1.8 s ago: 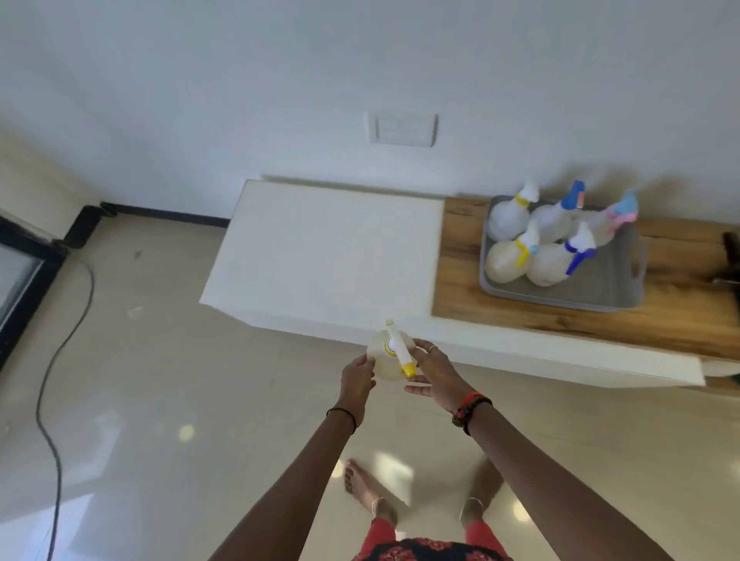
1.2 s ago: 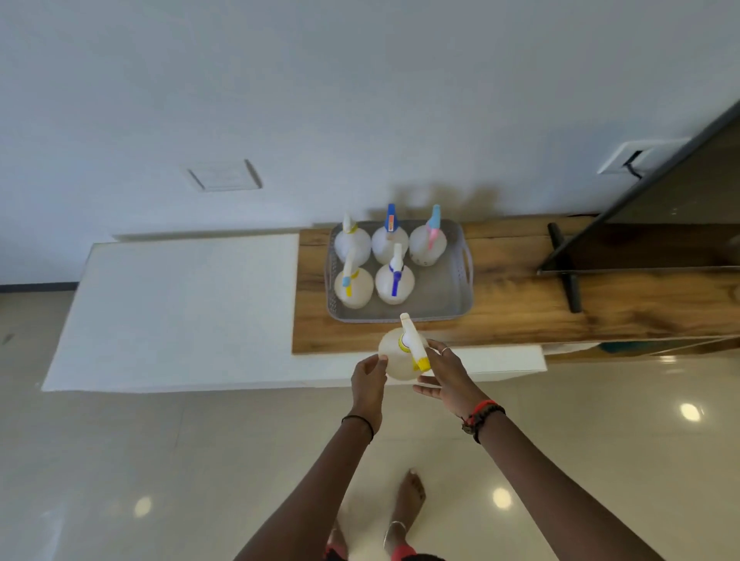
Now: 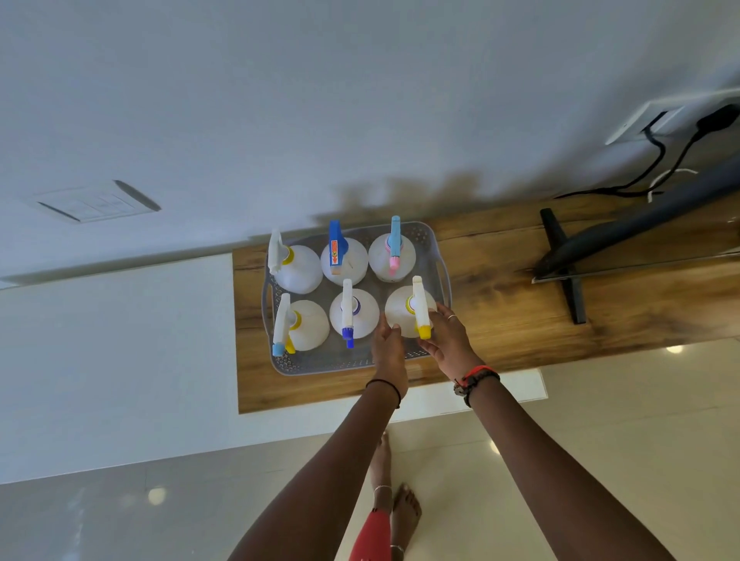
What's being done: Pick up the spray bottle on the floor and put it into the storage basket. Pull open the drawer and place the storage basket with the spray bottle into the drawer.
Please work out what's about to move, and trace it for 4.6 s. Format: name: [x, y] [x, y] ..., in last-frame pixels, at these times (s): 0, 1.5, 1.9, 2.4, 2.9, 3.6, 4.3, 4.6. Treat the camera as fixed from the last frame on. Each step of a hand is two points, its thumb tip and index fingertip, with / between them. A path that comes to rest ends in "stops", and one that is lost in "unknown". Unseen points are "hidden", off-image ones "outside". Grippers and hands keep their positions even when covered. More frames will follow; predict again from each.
white cabinet drawer: [394, 414] [394, 414] [394, 414] [394, 414] [397, 410] [401, 432] [402, 455] [406, 473]
left hand: [397, 331]/[387, 313] [384, 418]/[384, 406] [383, 451]/[383, 441] [367, 443]/[371, 437] [367, 443]/[372, 435] [390, 492]/[383, 456] [397, 559]/[392, 510] outside/[398, 549]
right hand: [423, 314]/[426, 303] [496, 378]/[494, 378] [548, 432]/[542, 428] [531, 409]/[532, 400] [532, 416]/[534, 386] [472, 477]/[468, 437] [449, 538]/[425, 492] outside/[432, 531]

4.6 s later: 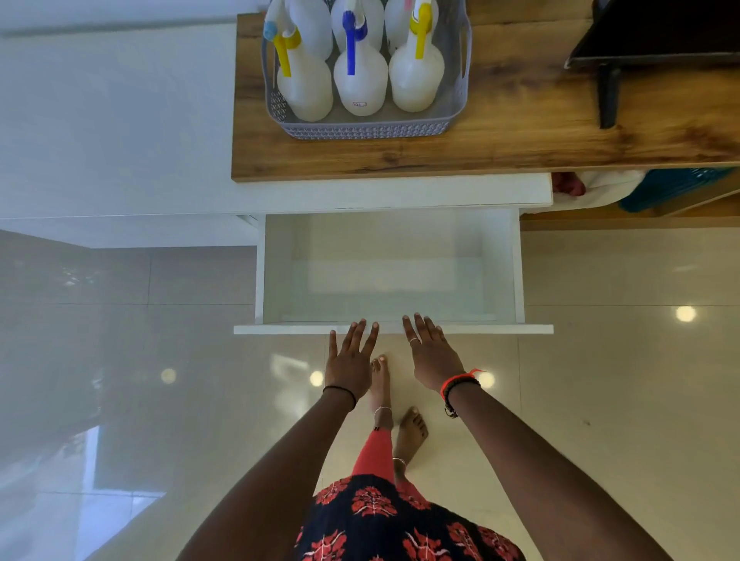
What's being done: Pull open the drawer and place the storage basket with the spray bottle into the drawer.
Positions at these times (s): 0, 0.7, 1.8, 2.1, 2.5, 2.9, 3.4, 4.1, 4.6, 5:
white spray bottle with yellow nozzle: [416, 67] [416, 67] [416, 67] [416, 67] [416, 67] [416, 67] [418, 64] [417, 96] [423, 183] [430, 255]
gray plastic storage basket: [365, 67] [365, 67] [365, 67] [365, 67] [365, 67] [365, 67] [367, 62] [367, 95] [369, 176] [375, 244]
white cabinet drawer: [392, 273] [391, 299] [390, 307] stops
left hand: [371, 359]/[373, 319] [366, 406]/[373, 368] [352, 331]/[362, 315] [315, 255]/[324, 249] [250, 125]/[257, 131] [242, 69]/[248, 81] [273, 35]/[276, 44] [270, 88]/[271, 86] [263, 159]/[270, 158] [264, 220]/[275, 214]
right hand: [422, 348]/[409, 310] [425, 400]/[409, 360] [409, 331]/[403, 310] [407, 237]/[410, 228] [473, 108]/[468, 106] [469, 56]/[468, 60] [464, 41]/[458, 47] [469, 78]/[463, 82] [477, 153]/[476, 161] [486, 223]/[480, 227]

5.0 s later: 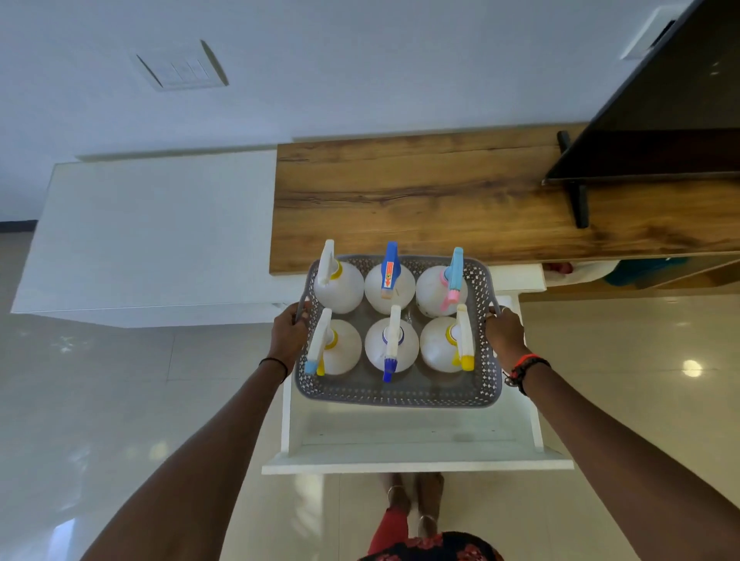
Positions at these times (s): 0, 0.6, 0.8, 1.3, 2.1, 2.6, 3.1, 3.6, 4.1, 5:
white spray bottle with yellow nozzle: [447, 342] [468, 408] [466, 407] [450, 385] [436, 371] [434, 370] [434, 370] [434, 370] [434, 370] [430, 310]
gray plastic storage basket: [399, 332] [420, 394] [419, 397] [411, 376] [404, 362] [403, 359] [403, 362] [403, 362] [403, 362] [401, 321]
white cabinet drawer: [414, 412] [414, 412] [414, 412] [414, 412] [414, 412] [414, 412] [414, 412] [414, 412] [410, 378] [409, 342]
left hand: [304, 315]/[312, 307] [323, 380]/[330, 379] [330, 386]/[337, 388] [337, 370]/[343, 368] [340, 360]/[344, 360] [341, 358]/[339, 357] [331, 407]/[328, 402] [402, 472]/[397, 454] [395, 461]/[392, 441] [397, 382]/[371, 389]
right hand: [493, 312]/[487, 315] [509, 372]/[500, 372] [503, 372]/[494, 372] [483, 357]/[478, 356] [464, 348]/[460, 348] [460, 348]/[467, 342] [470, 407]/[468, 407] [421, 470]/[418, 445] [423, 456]/[417, 434] [421, 375]/[432, 379]

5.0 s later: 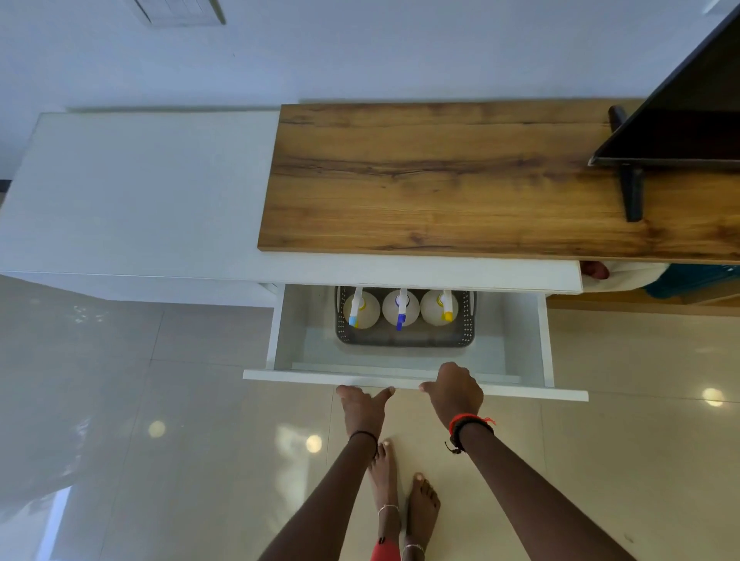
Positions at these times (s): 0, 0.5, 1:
gray plastic storage basket: [405, 316] [405, 298] hidden
white cabinet drawer: [412, 341] [413, 320] [416, 301]
left hand: [394, 387]/[362, 392] [349, 339]/[362, 341] [308, 298]/[342, 314]
right hand: [423, 382]/[436, 387] [479, 328]/[451, 344] [512, 290]/[485, 315]

